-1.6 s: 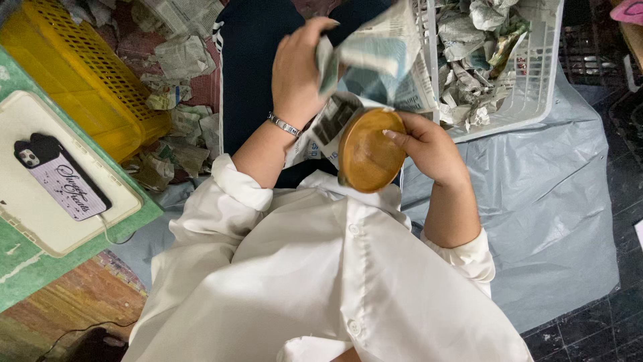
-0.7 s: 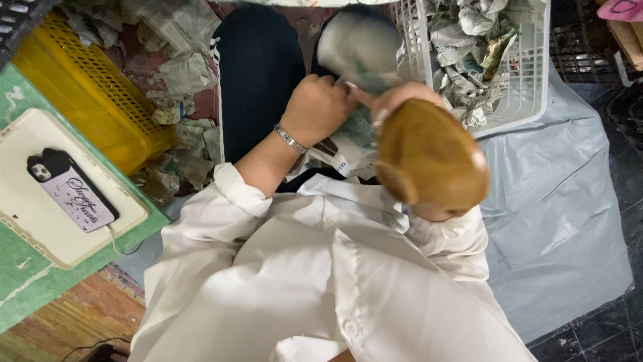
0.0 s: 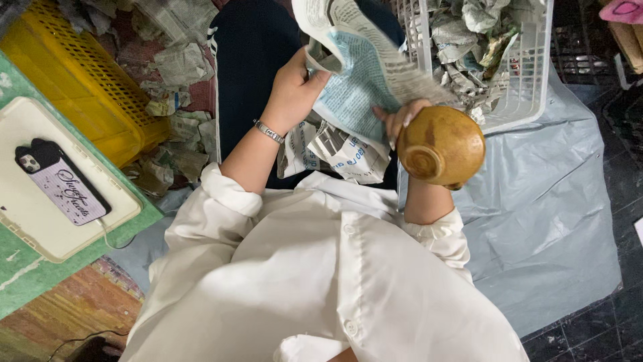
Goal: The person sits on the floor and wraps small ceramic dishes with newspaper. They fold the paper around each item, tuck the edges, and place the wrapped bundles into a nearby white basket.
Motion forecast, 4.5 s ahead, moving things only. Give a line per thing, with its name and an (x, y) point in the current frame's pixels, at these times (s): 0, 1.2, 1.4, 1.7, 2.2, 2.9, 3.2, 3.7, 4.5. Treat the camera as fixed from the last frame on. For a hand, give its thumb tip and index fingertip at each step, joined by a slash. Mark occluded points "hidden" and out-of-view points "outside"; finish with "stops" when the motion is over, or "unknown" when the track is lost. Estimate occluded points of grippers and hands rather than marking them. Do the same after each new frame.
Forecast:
small amber ceramic bowl: (440, 147) (382, 90) (386, 87) (376, 88) (363, 79) (364, 67) (351, 74) stops
newspaper sheet with pale blue panel: (364, 72) (326, 54) (315, 52) (323, 60) (326, 45) (282, 41) stops
newspaper sheet with blue headline bars: (352, 156) (352, 156) (352, 156) (352, 156) (352, 156) (358, 154) (416, 145) (342, 114) (312, 178)
small newspaper piece with photo and blue headline: (298, 151) (298, 151) (298, 151) (298, 151) (298, 151) (298, 151) (298, 151) (305, 128) (261, 140)
left hand: (332, 66)/(329, 52) (347, 121)/(364, 111) (373, 140)/(366, 108) (356, 125)/(354, 124) (343, 117)/(345, 112) (356, 128)/(354, 101) (345, 151)/(363, 103) (293, 149)/(270, 113) (235, 155)/(211, 104)
right hand: (446, 119)/(412, 122) (420, 90)/(410, 80) (419, 89)/(409, 78) (418, 100)/(412, 93) (439, 103)/(437, 101) (384, 177)/(381, 168) (447, 160)/(443, 150) (392, 127)/(398, 123) (352, 195)/(349, 167)

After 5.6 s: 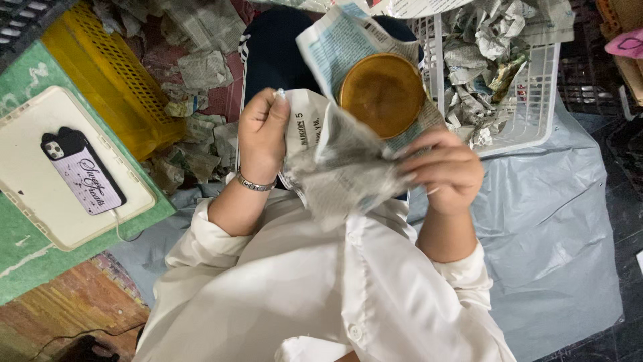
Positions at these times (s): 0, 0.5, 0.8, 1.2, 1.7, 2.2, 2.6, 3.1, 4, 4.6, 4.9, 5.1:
newspaper sheet with pale blue panel: (342, 52) (342, 52) (342, 52) (342, 52) (342, 52) (342, 52) (342, 52) (342, 52) (342, 52) (342, 52) (367, 48) (368, 46)
newspaper sheet with blue headline bars: (342, 156) (371, 122) (346, 137) (354, 119) (396, 109) (386, 108) (390, 107) (395, 99) (388, 113) (384, 118) (383, 115) (384, 111)
left hand: (284, 101)/(290, 113) (343, 132)/(331, 130) (267, 100)/(266, 110) (269, 52)/(259, 51) (353, 147)/(373, 121) (383, 129)/(391, 52) (390, 139)/(396, 58) (391, 115)/(401, 70) (386, 98)/(389, 57) (380, 100)/(381, 69) (375, 91)/(387, 69) (375, 90)/(390, 66)
right hand: (415, 175)/(405, 162) (341, 192)/(366, 122) (406, 150)/(405, 150) (433, 136)/(428, 128) (465, 123)/(456, 114) (448, 124)/(452, 115) (465, 109)/(497, 89) (359, 162)/(360, 130) (402, 118)/(425, 90) stops

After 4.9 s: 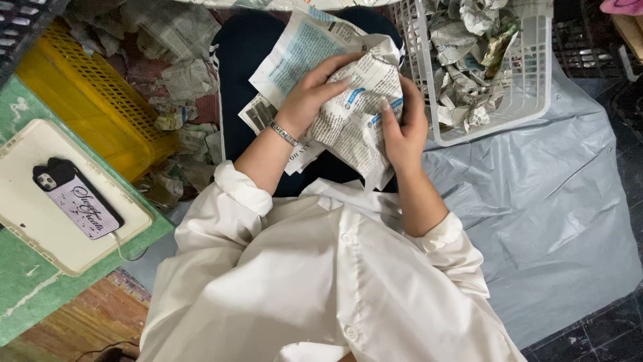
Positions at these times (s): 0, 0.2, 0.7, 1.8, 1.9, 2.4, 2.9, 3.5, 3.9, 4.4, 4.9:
newspaper sheet with pale blue panel: (301, 53) (301, 51) (278, 52) (278, 52) (278, 52) (278, 52) (278, 52) (278, 52) (278, 52) (295, 61) (312, 57)
newspaper sheet with blue headline bars: (360, 106) (361, 102) (357, 92) (361, 99) (362, 100) (362, 102) (358, 96) (367, 100) (381, 100) stops
left hand: (347, 83)/(358, 56) (346, 82)/(360, 54) (309, 64)/(318, 44) (319, 91)/(339, 64) (322, 95)/(339, 73) (359, 109)/(360, 55) (348, 92)/(355, 51) (349, 102)/(352, 49) (375, 136)/(393, 78) (372, 146)/(392, 68) (373, 148)/(394, 68)
right hand: (384, 105)/(400, 78) (386, 101)/(401, 76) (398, 98)/(397, 81) (389, 101)/(405, 65) (388, 100)/(403, 66) (363, 120)/(387, 69) (352, 135)/(352, 112) (364, 117)/(379, 88) (386, 116)/(449, 64) (414, 132)/(417, 123) (419, 120)/(430, 106)

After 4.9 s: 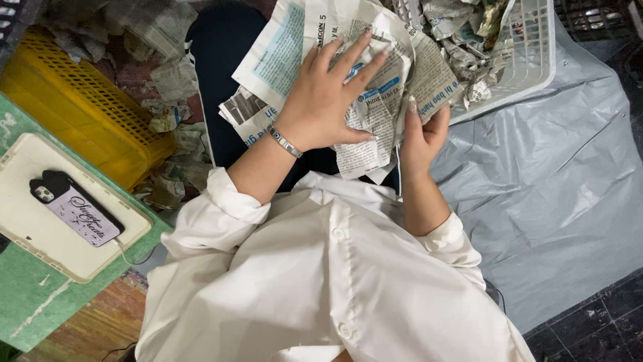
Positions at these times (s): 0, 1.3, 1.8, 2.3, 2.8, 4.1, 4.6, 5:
newspaper sheet with pale blue panel: (281, 52) (283, 53) (277, 51) (276, 40) (260, 42) (248, 38) (246, 40) (253, 35)
newspaper sheet with blue headline bars: (374, 90) (356, 78) (351, 64) (347, 60) (338, 56) (345, 45) stops
left hand: (368, 139)/(384, 54) (339, 175)/(359, 134) (352, 127)/(349, 116) (334, 125)/(329, 76) (307, 102)/(304, 73) (343, 107)/(345, 94) (346, 92)/(342, 90) (329, 120)/(335, 75)
right hand: (415, 107)/(426, 92) (378, 118)/(381, 107) (370, 122)/(370, 103) (358, 128)/(354, 120) (364, 127)/(366, 113) (364, 129)/(367, 111) (353, 124)/(367, 92) (350, 126)/(357, 92)

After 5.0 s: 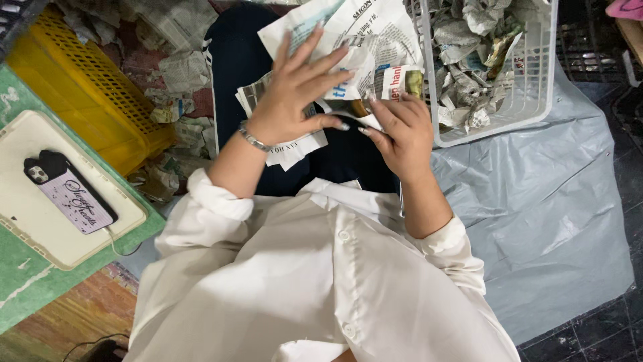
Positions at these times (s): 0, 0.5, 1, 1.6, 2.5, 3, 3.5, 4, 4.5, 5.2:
newspaper sheet with pale blue panel: (301, 26) (313, 38) (313, 41) (350, 32) (342, 31) (346, 27) (372, 37) (378, 48) (376, 71) (368, 111)
newspaper sheet with blue headline bars: (370, 50) (364, 58) (365, 64) (371, 53) (374, 59) (380, 55) (388, 107) (383, 121) (370, 132) (365, 157)
left hand: (341, 123)/(353, 79) (359, 121)/(364, 103) (320, 111)/(292, 85) (351, 95)/(339, 56) (366, 99)/(362, 76) (372, 136)/(340, 66) (385, 130)/(402, 80) (386, 106)/(373, 95) (363, 120)/(343, 42) (357, 111)/(362, 94)
right hand: (361, 131)/(371, 98) (358, 133)/(373, 92) (357, 139)/(359, 105) (359, 130)/(366, 101) (364, 117)/(385, 80) (379, 106)/(391, 77) (380, 117)/(384, 104) (362, 139)/(398, 99) (370, 139)/(362, 111) (375, 161)/(361, 149)

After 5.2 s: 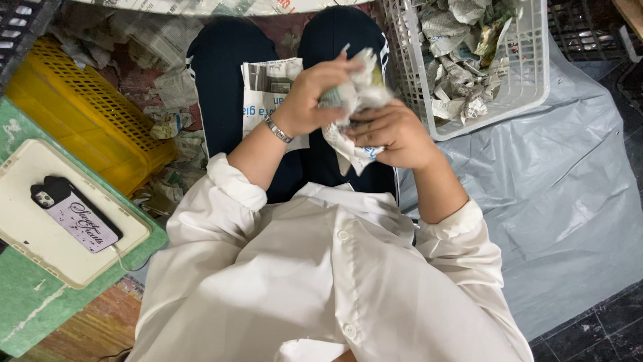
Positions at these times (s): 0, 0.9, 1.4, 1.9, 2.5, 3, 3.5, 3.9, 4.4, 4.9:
newspaper sheet with pale blue panel: (359, 106) (359, 107) (362, 130) (363, 138) (366, 121) (368, 117) (368, 110) (367, 109) (363, 100) (371, 91)
newspaper sheet with blue headline bars: (360, 153) (345, 160) (342, 157) (339, 159) hidden hidden hidden hidden hidden hidden
left hand: (347, 107)/(351, 90) (342, 107)/(350, 75) (339, 102)/(356, 88) (354, 113)/(365, 100) (329, 176)/(355, 152) (347, 145)/(337, 138) (340, 110)/(345, 59) (327, 142)/(313, 57) (346, 103)/(340, 70) (340, 122)/(355, 100)
right hand: (371, 155)/(355, 144) (359, 159)/(340, 151) (397, 94)/(369, 87) (370, 132)/(361, 79) (382, 110)/(379, 96) (377, 104)/(377, 94) (380, 103)/(383, 92) (383, 104)/(384, 90) (380, 106)/(383, 92) (356, 165)/(362, 137)

